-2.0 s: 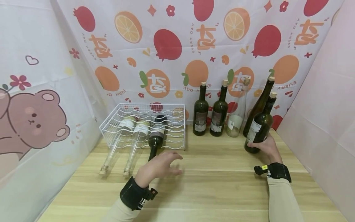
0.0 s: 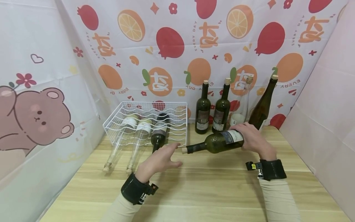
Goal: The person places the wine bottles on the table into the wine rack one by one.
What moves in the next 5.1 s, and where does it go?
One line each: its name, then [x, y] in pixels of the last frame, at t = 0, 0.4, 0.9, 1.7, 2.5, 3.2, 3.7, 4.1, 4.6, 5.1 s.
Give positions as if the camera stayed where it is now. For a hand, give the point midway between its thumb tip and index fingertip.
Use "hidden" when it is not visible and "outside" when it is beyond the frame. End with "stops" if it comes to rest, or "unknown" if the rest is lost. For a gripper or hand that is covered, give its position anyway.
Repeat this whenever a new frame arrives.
dark green wine bottle with blue and white label: [219, 142] [208, 149] [200, 156] [194, 158] [172, 152] [160, 152] [159, 150] [161, 152] [166, 147] [170, 140]
left hand: [171, 154] [175, 157] [176, 166] [169, 168] [145, 167] [134, 168] [135, 168] [138, 173] [146, 168] [153, 159]
right hand: [227, 139] [218, 146] [209, 155] [206, 155] [210, 147] stops

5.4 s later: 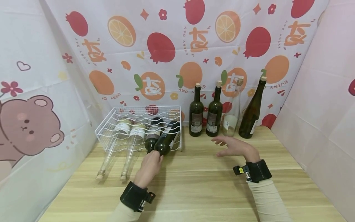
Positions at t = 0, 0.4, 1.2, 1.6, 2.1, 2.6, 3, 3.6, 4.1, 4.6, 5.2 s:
dark green wine bottle with blue and white label: [165, 141] [167, 138] [169, 137] stops
left hand: [150, 160] [154, 158] [160, 158] [162, 159] [161, 161] [162, 158] stops

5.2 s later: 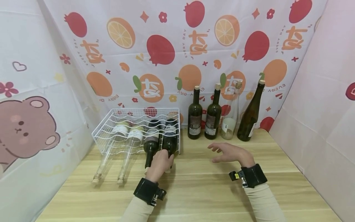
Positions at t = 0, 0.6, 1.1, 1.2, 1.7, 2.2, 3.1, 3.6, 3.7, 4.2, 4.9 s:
left hand: [161, 160] [160, 160] [160, 160] [160, 160] [162, 160] [161, 159] [181, 165] [180, 172] [180, 171] [178, 171] [177, 170]
right hand: [201, 155] [200, 156] [201, 156] [200, 156] [200, 156] [200, 156] [196, 147] [190, 134] [190, 133] [185, 127] [185, 127]

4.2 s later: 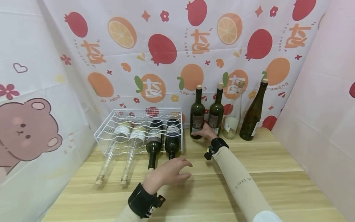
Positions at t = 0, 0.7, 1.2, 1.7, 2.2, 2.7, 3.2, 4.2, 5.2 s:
dark green wine bottle with brown and grey label: [197, 115] [197, 118] [197, 121] [197, 127] [193, 144] [193, 153] [190, 157] [190, 158] [186, 147]
left hand: [182, 172] [181, 171] [180, 171] [179, 170] [180, 169] [177, 167] [172, 162] [167, 168] [157, 162]
right hand: [188, 127] [187, 127] [186, 130] [190, 136] [199, 145] [201, 151] [199, 154] [200, 152] [209, 150]

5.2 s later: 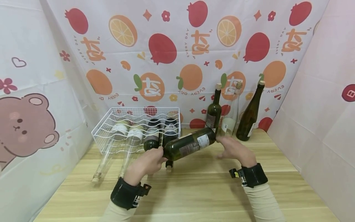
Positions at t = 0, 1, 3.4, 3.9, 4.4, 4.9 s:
dark green wine bottle with brown and grey label: [185, 146] [164, 136] [111, 124] stops
left hand: [155, 160] [137, 153] [91, 142] [93, 141] [93, 139] [90, 137]
right hand: [206, 149] [203, 155] stops

